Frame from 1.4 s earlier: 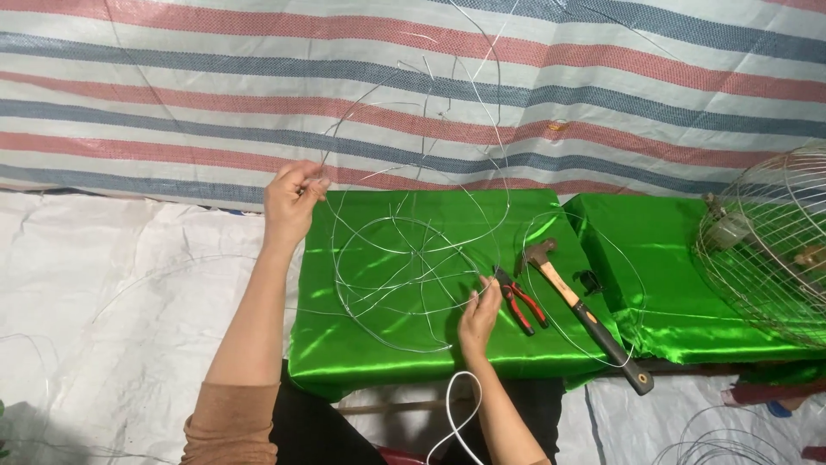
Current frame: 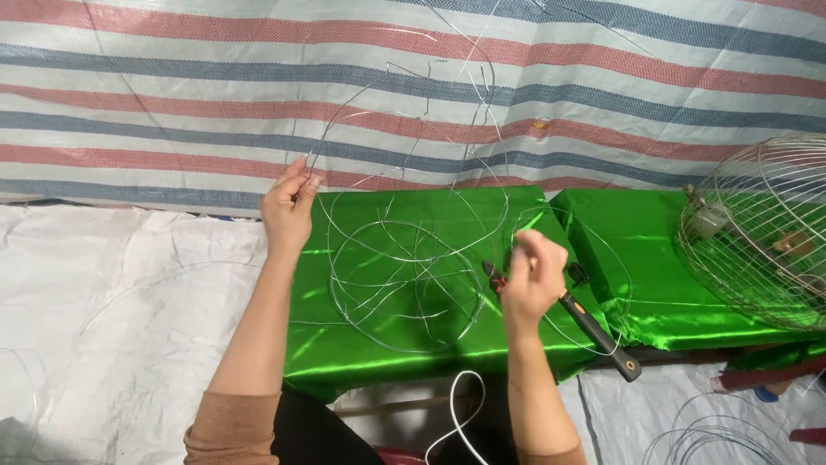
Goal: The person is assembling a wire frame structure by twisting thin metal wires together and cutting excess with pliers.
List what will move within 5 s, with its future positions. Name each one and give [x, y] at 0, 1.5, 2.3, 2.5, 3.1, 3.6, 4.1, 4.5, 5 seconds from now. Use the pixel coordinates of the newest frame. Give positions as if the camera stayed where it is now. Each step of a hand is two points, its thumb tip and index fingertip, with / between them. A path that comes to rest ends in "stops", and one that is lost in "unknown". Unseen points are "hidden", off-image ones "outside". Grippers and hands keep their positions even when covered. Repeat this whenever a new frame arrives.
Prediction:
left hand: [315, 178]/[320, 181] [321, 180]/[329, 178] [314, 189]/[322, 187] [316, 191]/[323, 189] [318, 190]/[325, 191] [325, 189]/[333, 189] [343, 184]/[340, 174] [340, 166]/[325, 143] [512, 401]/[507, 371]
right hand: [521, 244]/[516, 232] [523, 279]/[539, 264] [429, 326]/[434, 302] [426, 325]/[428, 305] [453, 275]/[482, 231] [438, 259]/[458, 221] [460, 242]/[469, 206] [464, 222]/[468, 189] [588, 257]/[602, 246]

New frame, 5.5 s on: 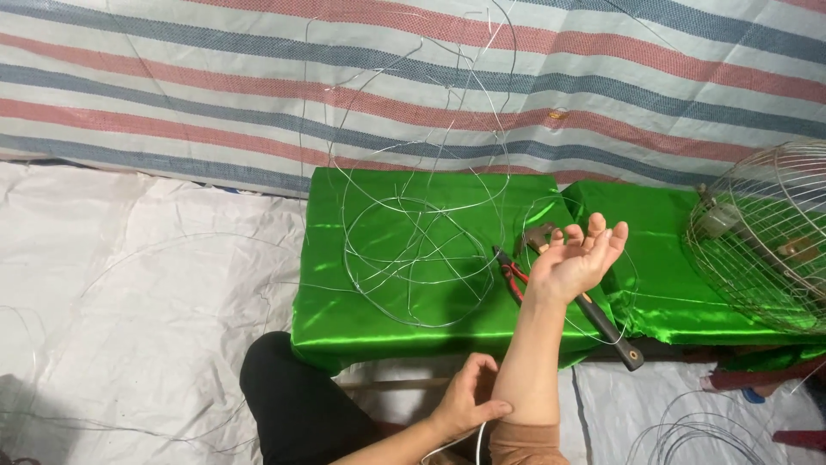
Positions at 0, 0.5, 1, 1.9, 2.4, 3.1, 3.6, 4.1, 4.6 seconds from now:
silver wire frame: [418, 187] [418, 187] [418, 187] [434, 195] [428, 195] [435, 194] [434, 195] [432, 193] [425, 195]
left hand: [506, 411]/[495, 371] [506, 387]/[498, 361] [389, 323]/[385, 308] [425, 317]/[425, 320] [361, 289]/[360, 275] [364, 292]/[366, 271] [392, 277]/[402, 258] [457, 241]/[443, 211] [450, 232]/[454, 205]
right hand: [610, 233]/[624, 223] [588, 228]/[599, 219] [512, 262]/[511, 255] [497, 277]/[494, 270] [493, 283]/[491, 278] [492, 285]/[491, 280] [490, 287]/[489, 282] [485, 292]/[484, 285] [484, 298]/[486, 289]

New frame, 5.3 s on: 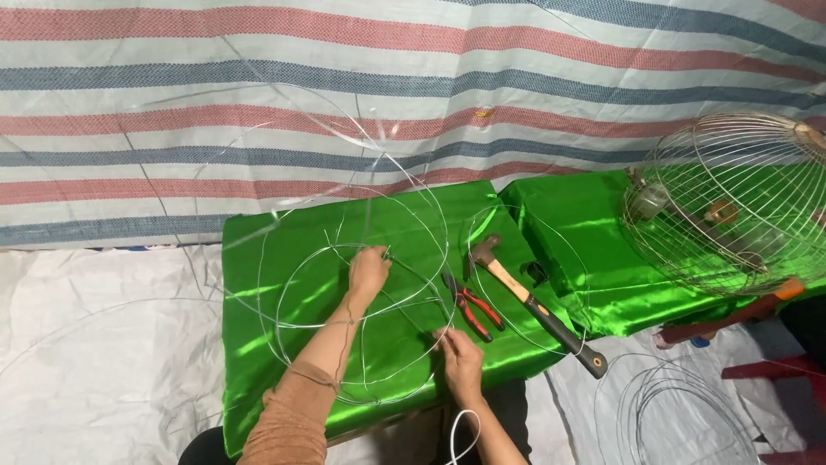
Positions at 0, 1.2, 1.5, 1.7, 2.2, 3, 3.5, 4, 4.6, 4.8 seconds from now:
silver wire frame: [351, 258] [343, 259] [340, 251] [335, 243] [338, 244] [342, 241] [334, 243] stops
left hand: [385, 265]/[383, 250] [324, 349]/[326, 338] [320, 369]/[320, 355] [330, 380]/[322, 360] [370, 391]/[361, 382] [375, 377]/[375, 377] [380, 371]/[380, 374] [381, 378]/[378, 366] [358, 382]/[367, 383] [355, 386]/[362, 388]
right hand: [440, 340]/[436, 331] [435, 336]/[432, 328] [429, 335]/[430, 329] [425, 335]/[426, 328] [423, 352]/[434, 331] [417, 372]/[415, 359] [400, 385]/[391, 372] [384, 374]/[388, 371] [408, 354]/[409, 354] [407, 356]/[409, 354]

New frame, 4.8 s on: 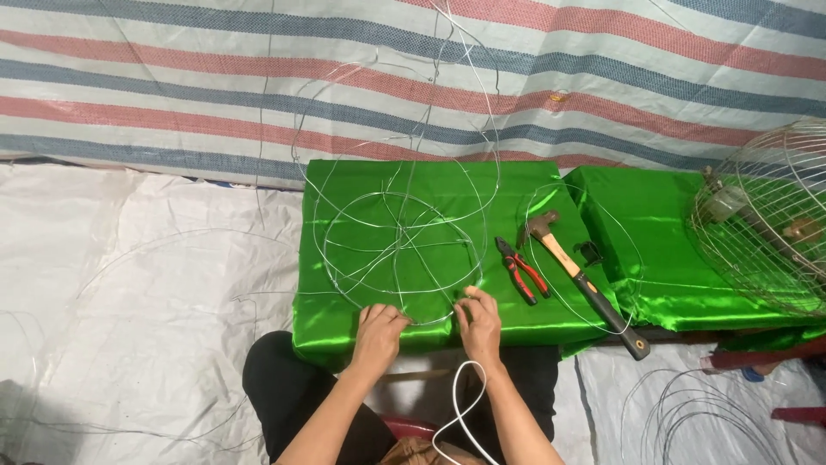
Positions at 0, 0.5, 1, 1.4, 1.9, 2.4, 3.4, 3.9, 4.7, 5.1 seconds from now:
silver wire frame: [403, 194] [402, 191] [431, 195] [405, 187] [408, 186] [405, 184] [410, 189] [410, 185] stops
left hand: [404, 321]/[410, 325] [300, 255]/[274, 242] [351, 238]/[324, 217] [312, 224]/[314, 213] [341, 226]/[311, 200] [332, 216]/[310, 196] [316, 202]/[297, 173] [344, 168]/[307, 91] [332, 143]/[324, 123] [325, 138]/[320, 140]
right hand: [454, 306]/[457, 305] [463, 303]/[465, 300] [462, 297]/[466, 295] [464, 297]/[467, 294] [493, 270]/[503, 252] [469, 245]/[493, 212] [482, 248]/[488, 238] [479, 250]/[481, 239] [515, 193]/[536, 161] [495, 173]/[497, 165]

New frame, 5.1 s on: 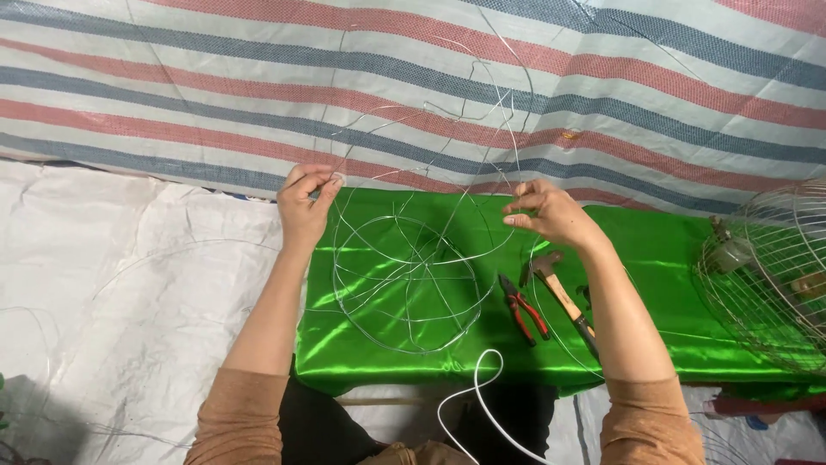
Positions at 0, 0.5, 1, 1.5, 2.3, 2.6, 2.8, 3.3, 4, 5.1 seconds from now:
left hand: [343, 179]/[338, 180] [334, 173]/[334, 178] [424, 198]/[431, 195] [470, 141]/[437, 119] [423, 131]/[429, 110] [428, 125]/[416, 93] [407, 209]/[415, 183] [398, 256]/[370, 213] [393, 262]/[407, 261] [359, 319]/[350, 309]
right hand: [503, 219]/[506, 210] [511, 221]/[511, 221] [514, 229]/[517, 230] [508, 233]/[508, 234] [508, 235]/[507, 234] [508, 233]/[506, 232] [508, 231]/[507, 230] [508, 228]/[505, 225] [508, 225]/[504, 223] [533, 218]/[527, 219]

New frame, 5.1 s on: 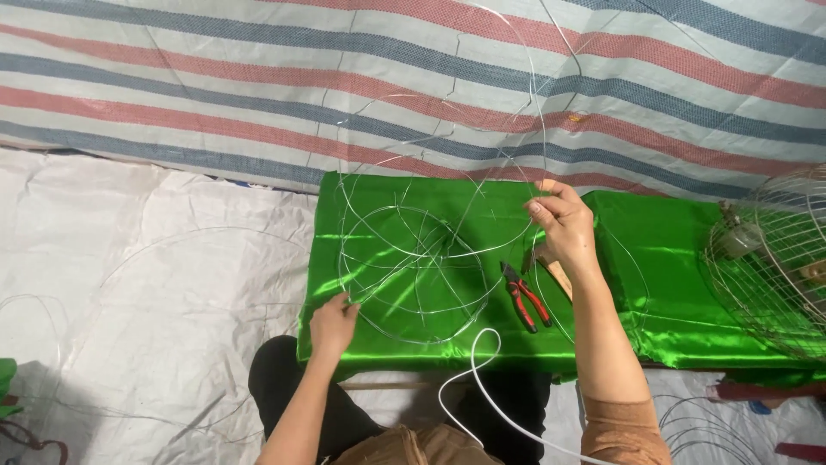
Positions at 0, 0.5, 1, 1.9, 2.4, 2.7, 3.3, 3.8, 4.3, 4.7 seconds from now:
silver wire frame: [432, 209] [448, 197] [434, 204] [445, 198] [445, 198] [455, 193] [443, 195] [443, 195] [452, 190] [451, 197]
red-handled pliers: [520, 291] [520, 291] [520, 291] [523, 292] [527, 295] [563, 308] [575, 307] [552, 296] [531, 306] [531, 306]
left hand: [356, 306]/[348, 296] [378, 287]/[373, 275] [381, 261]/[371, 232] [233, 318]/[225, 310] [299, 267]/[300, 266] [325, 275]/[327, 274] [359, 292]/[361, 280] [322, 281]/[314, 282] [324, 266]/[327, 259] [340, 270]/[347, 262]
right hand: [533, 203]/[527, 204] [547, 195]/[544, 194] [525, 197]/[524, 189] [533, 316]/[541, 312] [530, 316]/[537, 313] [552, 349]/[559, 339] [558, 360]/[565, 352] [538, 332]/[537, 329] [509, 294]/[501, 286] [407, 272]/[396, 258]

